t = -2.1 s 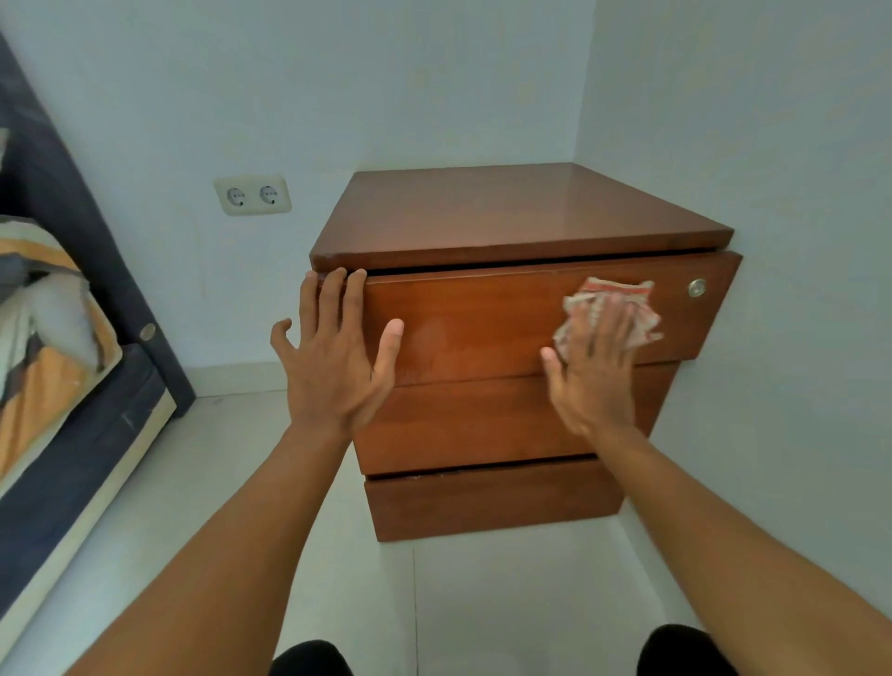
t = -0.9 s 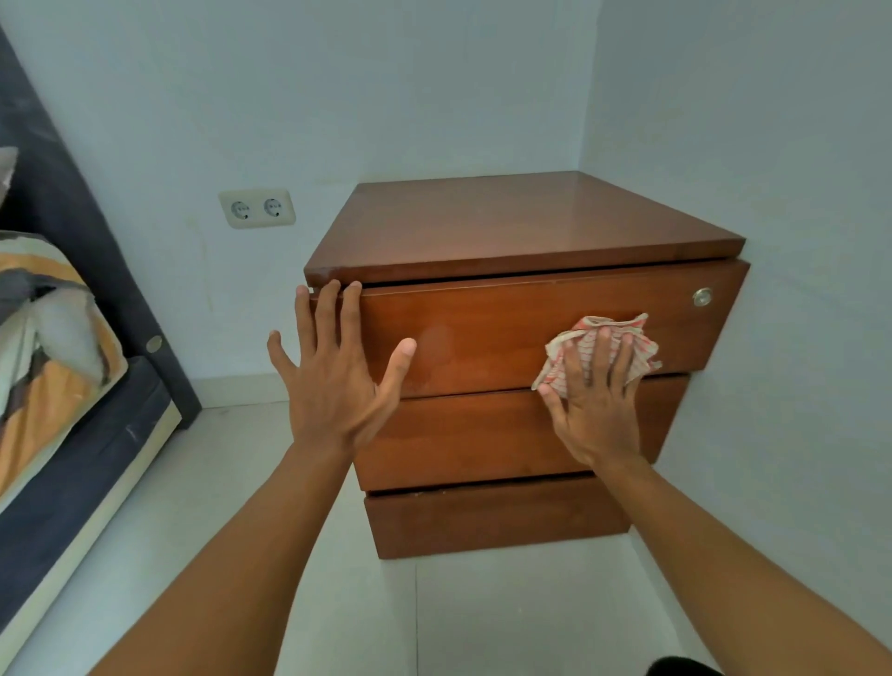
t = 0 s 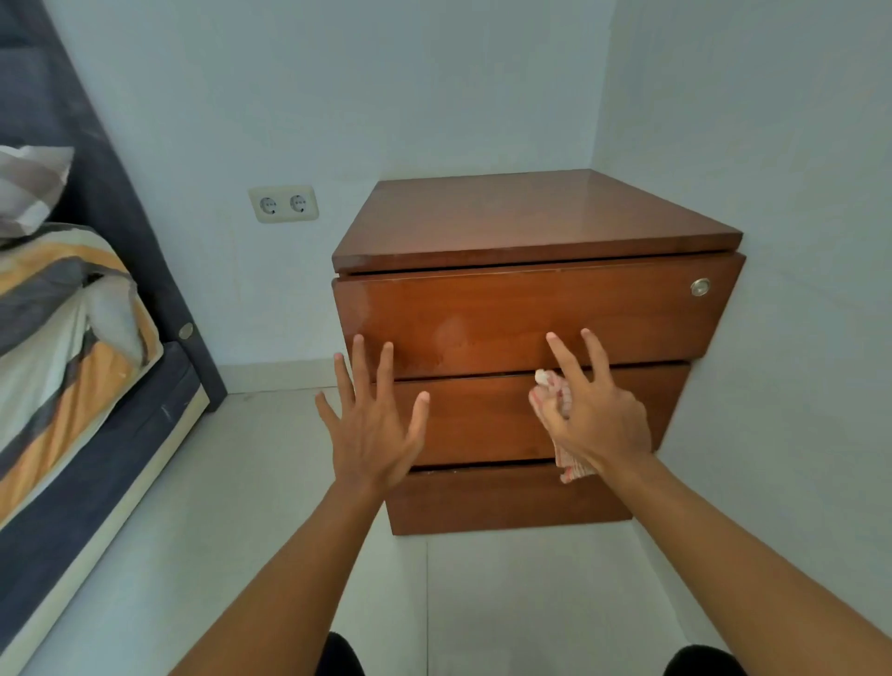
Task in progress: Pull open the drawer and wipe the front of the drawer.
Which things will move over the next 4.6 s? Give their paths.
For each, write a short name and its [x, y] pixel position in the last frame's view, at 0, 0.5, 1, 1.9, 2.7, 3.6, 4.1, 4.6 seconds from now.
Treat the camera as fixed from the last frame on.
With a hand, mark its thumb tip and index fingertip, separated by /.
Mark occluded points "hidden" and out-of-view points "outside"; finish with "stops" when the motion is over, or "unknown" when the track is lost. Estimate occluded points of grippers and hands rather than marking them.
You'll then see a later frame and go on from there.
white cloth with red stripes: [560, 421] [556, 455] [542, 450] [391, 363] [571, 397] [622, 401] [506, 407] [652, 396]
left hand: [424, 394]/[384, 344] [403, 405]/[378, 365] [405, 405]/[371, 373] [373, 410]/[372, 388] [424, 404]/[402, 383] [421, 408]/[401, 383] [422, 413]/[401, 383] [424, 417]/[399, 383]
right hand: [546, 393]/[554, 339] [532, 407]/[545, 367] [526, 398]/[545, 364] [400, 385]/[401, 356] [581, 393]/[573, 371] [633, 394]/[636, 374] [521, 413]/[520, 374] [654, 396]/[662, 366]

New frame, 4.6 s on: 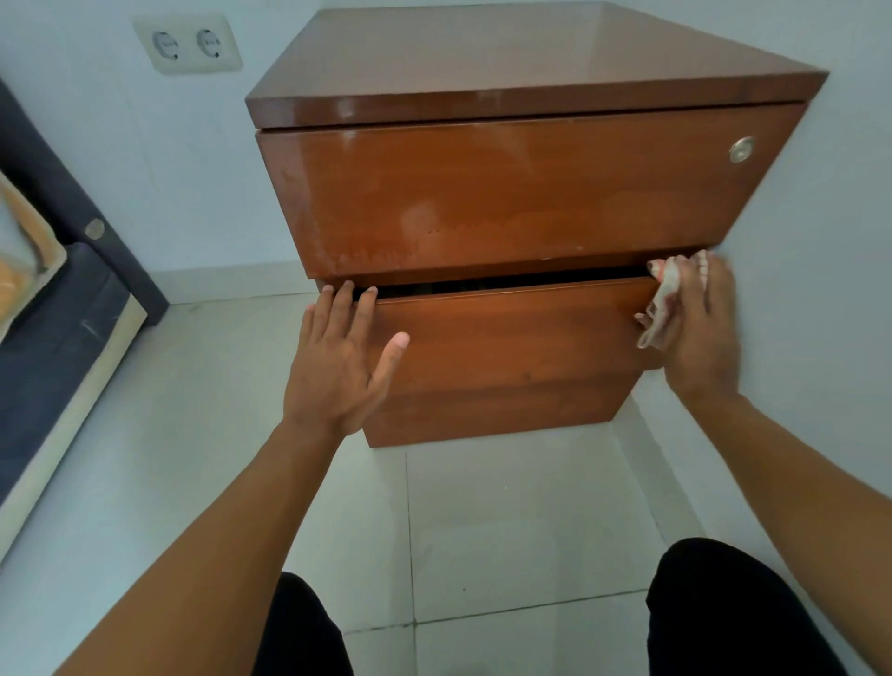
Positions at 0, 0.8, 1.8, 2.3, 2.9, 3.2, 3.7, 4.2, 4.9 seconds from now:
white cloth with red stripes: [665, 298] [557, 329] [462, 356] [634, 340] [575, 375] [567, 376] [516, 434] [518, 432] [379, 426]
left hand: [398, 331]/[365, 289] [408, 337]/[369, 289] [406, 333]/[365, 289] [406, 331]/[366, 288] [399, 370]/[362, 323] [396, 366]/[363, 317] [396, 407]/[369, 381] [403, 408]/[375, 391] [357, 419]/[364, 406]
right hand: [667, 298]/[681, 263] [546, 334]/[581, 294] [456, 373]/[459, 338] [615, 353]/[660, 311] [589, 375]/[585, 318] [575, 368]/[579, 314] [506, 404]/[513, 371] [507, 397]/[511, 365] [394, 432]/[382, 396]

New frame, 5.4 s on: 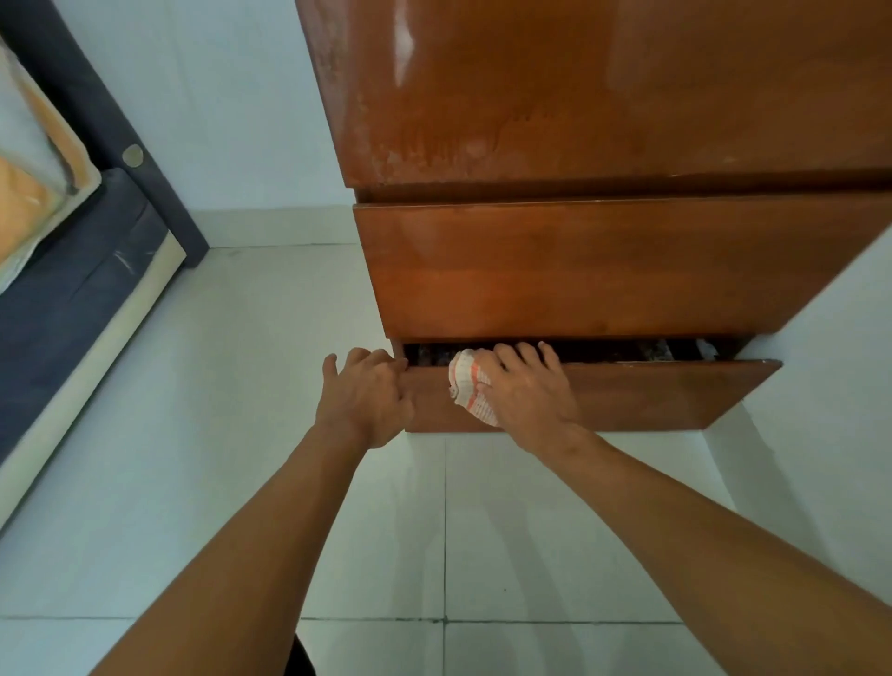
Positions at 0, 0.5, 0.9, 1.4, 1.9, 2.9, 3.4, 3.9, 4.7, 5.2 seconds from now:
white cloth with red stripes: [470, 386] [647, 382] [713, 373] [653, 354] [516, 382] [526, 390] [697, 398] [559, 402] [682, 397] [612, 408]
left hand: [404, 388]/[404, 378] [443, 386]/[429, 349] [442, 389]/[429, 348] [447, 391]/[430, 349] [443, 403]/[427, 356] [452, 401]/[427, 355] [458, 402]/[427, 353] [458, 401]/[428, 353] [454, 401]/[426, 357] [470, 418]/[444, 363]
right hand: [495, 397]/[484, 357] [674, 381]/[672, 353] [747, 379]/[754, 355] [644, 359]/[681, 311] [513, 390]/[508, 351] [510, 403]/[512, 371] [702, 402]/[747, 376] [543, 411]/[570, 379] [675, 411]/[710, 364] [615, 419]/[624, 359]

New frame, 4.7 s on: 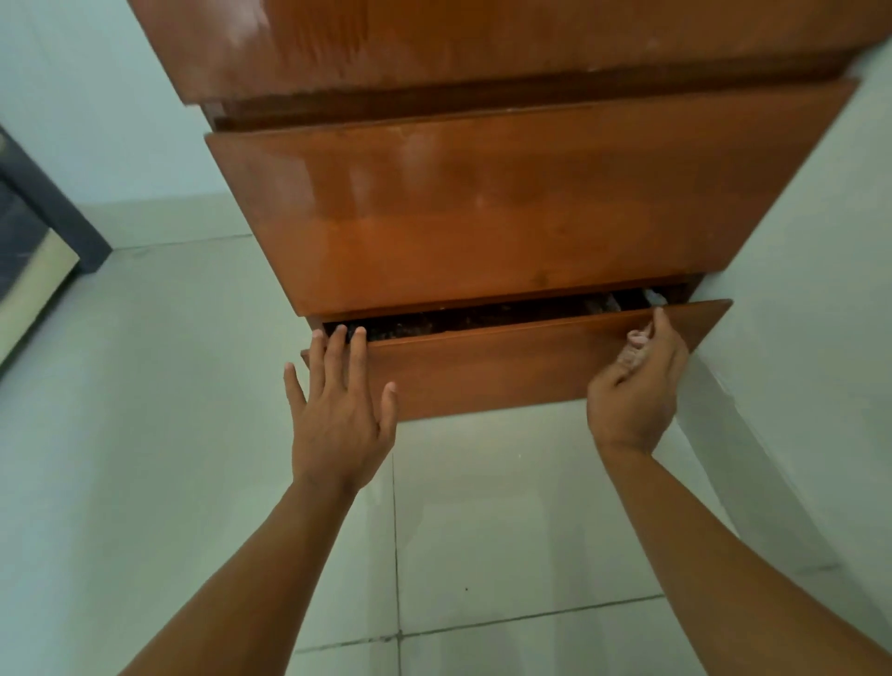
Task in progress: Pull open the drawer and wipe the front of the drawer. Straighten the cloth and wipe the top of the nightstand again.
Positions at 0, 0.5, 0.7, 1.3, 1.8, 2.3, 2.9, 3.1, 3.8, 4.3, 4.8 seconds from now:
white cloth with red stripes: [636, 348] [563, 370] [562, 370] [560, 364] [558, 356] hidden hidden hidden hidden hidden hidden
plain wooden drawer: [509, 365] [510, 363] [509, 362] [505, 351] [516, 324] stops
left hand: [385, 381]/[350, 335] [407, 399]/[371, 339] [408, 397]/[369, 338] [419, 377]/[369, 325] [430, 393]/[382, 334] unknown
right hand: [630, 364]/[661, 309] [568, 381]/[570, 313] [566, 383]/[567, 313] [556, 385]/[558, 317] [559, 389]/[543, 271] unknown

